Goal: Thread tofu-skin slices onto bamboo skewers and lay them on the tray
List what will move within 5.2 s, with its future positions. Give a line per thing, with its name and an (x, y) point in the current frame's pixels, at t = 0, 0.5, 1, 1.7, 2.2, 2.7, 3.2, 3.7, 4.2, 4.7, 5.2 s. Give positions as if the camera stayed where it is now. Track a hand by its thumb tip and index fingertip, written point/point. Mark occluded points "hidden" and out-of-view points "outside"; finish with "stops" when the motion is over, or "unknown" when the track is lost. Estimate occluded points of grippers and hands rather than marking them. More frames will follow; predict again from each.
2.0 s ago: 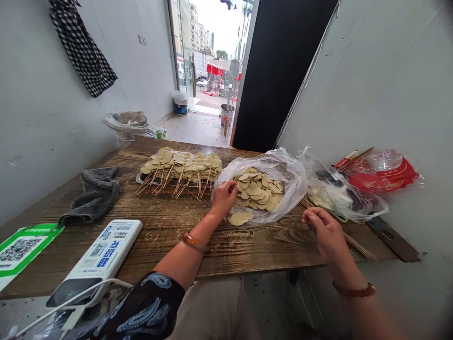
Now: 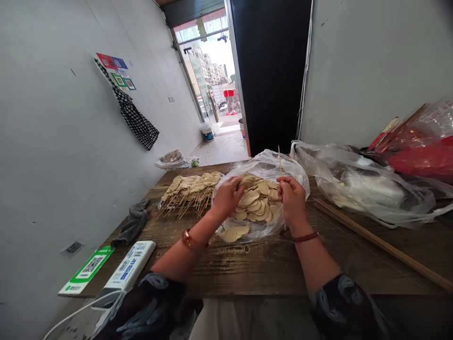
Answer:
bamboo skewer: (282, 181) (278, 189) (273, 198) (278, 251) (272, 265) (270, 267) (270, 270) (272, 268) (270, 270) stops
left hand: (245, 189)/(247, 185) (236, 206)/(237, 205) (242, 216)/(242, 210) (239, 215)/(240, 215) (239, 217)/(241, 209) (235, 213)/(240, 208) (238, 217)/(243, 214) (237, 220)/(243, 218) (235, 222)/(245, 215) (233, 209)/(237, 210) (233, 213)/(240, 209)
right hand: (280, 183)/(278, 181) (276, 186)/(272, 182) (268, 188)/(265, 184) (269, 230)/(268, 224) (263, 246)/(261, 241) (260, 248)/(258, 242) (260, 247)/(259, 240) (263, 246)/(262, 240) (261, 247)/(262, 241) (260, 249)/(260, 241) (258, 251)/(256, 244)

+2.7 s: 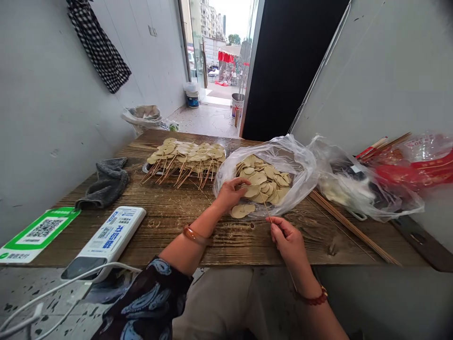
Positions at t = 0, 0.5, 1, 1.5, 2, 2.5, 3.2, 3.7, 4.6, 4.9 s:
bamboo skewer: (279, 242) (279, 244) (281, 242) (280, 245) (279, 244) (277, 244) (276, 243) (280, 243) (285, 226) (289, 231)
oval tofu-skin slice: hidden hidden hidden hidden (248, 188) (247, 194) (252, 193) (251, 191) (266, 196) (270, 203)
oval tofu-skin slice: hidden hidden hidden hidden hidden hidden hidden hidden (247, 195) (249, 185)
left hand: (246, 190)/(250, 186) (246, 194)/(251, 192) (246, 197)/(252, 196) (242, 199)/(253, 194) (245, 186)/(247, 188) (250, 190)/(253, 187) (251, 192)/(254, 186) (249, 186)/(247, 186) (250, 190)/(248, 190) (248, 185)/(247, 184)
right hand: (272, 225)/(266, 220) (272, 224)/(267, 218) (275, 224)/(270, 219) (274, 224)/(270, 219) (272, 226)/(268, 219) (269, 227)/(263, 221) (269, 226)/(264, 216) (274, 223)/(269, 219) (276, 201)/(275, 203) (277, 204)/(277, 206)

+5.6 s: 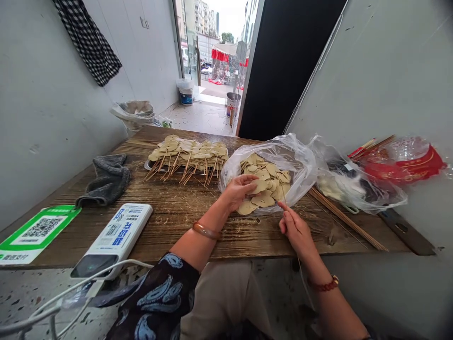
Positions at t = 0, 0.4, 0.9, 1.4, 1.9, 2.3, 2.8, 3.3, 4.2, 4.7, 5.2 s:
bamboo skewer: (291, 230) (280, 233) (278, 225) (276, 225) (276, 225) (276, 224) (276, 224) (276, 224) (276, 225) stops
left hand: (260, 185)/(258, 180) (262, 189)/(259, 182) (261, 188)/(259, 182) (259, 190)/(259, 182) (257, 190)/(261, 183) (256, 191)/(263, 186) (255, 189)/(262, 185) (257, 191)/(264, 187) (262, 187)/(261, 185) (263, 189)/(262, 187) (263, 191)/(263, 188)
right hand: (285, 212)/(277, 204) (274, 222)/(264, 216) (272, 220)/(266, 205) (271, 220)/(265, 205) (271, 219)/(265, 205) (270, 218)/(265, 205) (270, 219)/(264, 205) (270, 217)/(264, 204) (270, 219)/(265, 207) (270, 219)/(265, 208) (271, 217)/(265, 211)

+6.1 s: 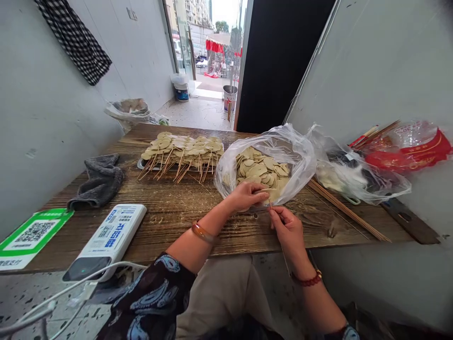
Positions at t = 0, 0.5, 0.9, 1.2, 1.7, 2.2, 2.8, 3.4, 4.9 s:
oval tofu-skin slice: (267, 198) (267, 198) (276, 198) (275, 198) (274, 198) (274, 198) (261, 204) stops
oval tofu-skin slice: (264, 194) (265, 193) (273, 194) (272, 194) (270, 194) (270, 194) (259, 201) stops
left hand: (270, 195)/(266, 197) (271, 193)/(263, 201) (255, 190)/(253, 193) (256, 196)/(254, 194) (257, 197)/(253, 192) (254, 194)/(255, 195) (253, 180)/(250, 172) (247, 176)/(246, 168) (252, 177)/(251, 171)
right hand: (271, 211)/(266, 209) (272, 212)/(267, 208) (282, 210)/(278, 205) (282, 210)/(277, 206) (281, 210)/(276, 206) (281, 211)/(276, 207) (271, 215)/(266, 214) (266, 216)/(261, 214) (267, 217)/(263, 213)

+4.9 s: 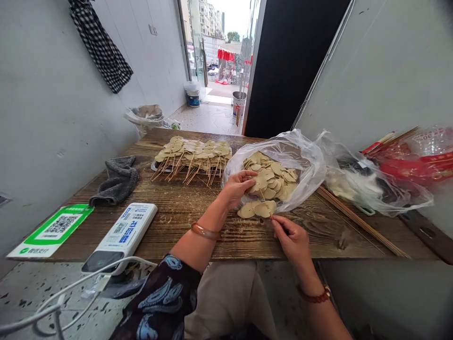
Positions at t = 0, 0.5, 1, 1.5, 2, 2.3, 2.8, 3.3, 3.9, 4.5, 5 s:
oval tofu-skin slice: (259, 183) (259, 185) (261, 183) (262, 184) (263, 185) (265, 188) (268, 191) (265, 189) (267, 189) (272, 194) (267, 189)
left hand: (259, 181)/(258, 176) (261, 183)/(259, 177) (259, 184)/(260, 176) (261, 185)/(261, 177) (257, 186)/(263, 175) (262, 190)/(266, 177) (274, 195)/(268, 196) (271, 190)/(268, 186) (273, 194)/(271, 189) (278, 199)/(274, 196) (273, 193)/(271, 189)

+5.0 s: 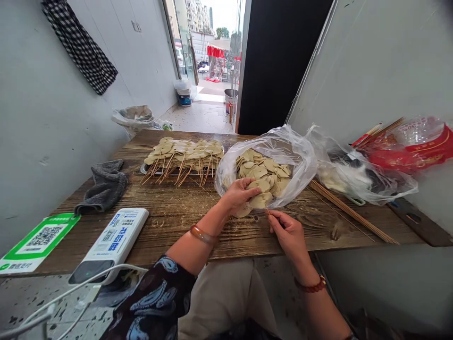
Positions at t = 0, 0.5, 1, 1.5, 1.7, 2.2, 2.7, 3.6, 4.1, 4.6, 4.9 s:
oval tofu-skin slice: (259, 202) (271, 199) (270, 199) (268, 200) (268, 200) (265, 201) (265, 202) (255, 208) stops
oval tofu-skin slice: (258, 199) (269, 196) (267, 196) (267, 197) (267, 197) (264, 198) (263, 199) (253, 205) stops
oval tofu-skin slice: (260, 187) (271, 187) (270, 188) (269, 188) (269, 188) (266, 189) (265, 190) (253, 195) stops
oval tofu-skin slice: hidden hidden hidden hidden (253, 185) (251, 182) (248, 180) (245, 173) stops
left hand: (265, 190)/(263, 187) (249, 176)/(249, 176) (247, 189)/(245, 185) (248, 189)/(246, 184) (247, 186)/(247, 185) (246, 180)/(245, 180) (244, 177)/(242, 178) (242, 173)/(240, 171) (244, 175)/(243, 173) (248, 177)/(247, 175) (245, 176)/(242, 174)
right hand: (270, 216)/(264, 213) (279, 215)/(275, 208) (278, 215)/(274, 209) (277, 215)/(273, 208) (277, 215)/(273, 208) (276, 216)/(271, 210) (275, 217)/(270, 211) (268, 223)/(262, 218) stops

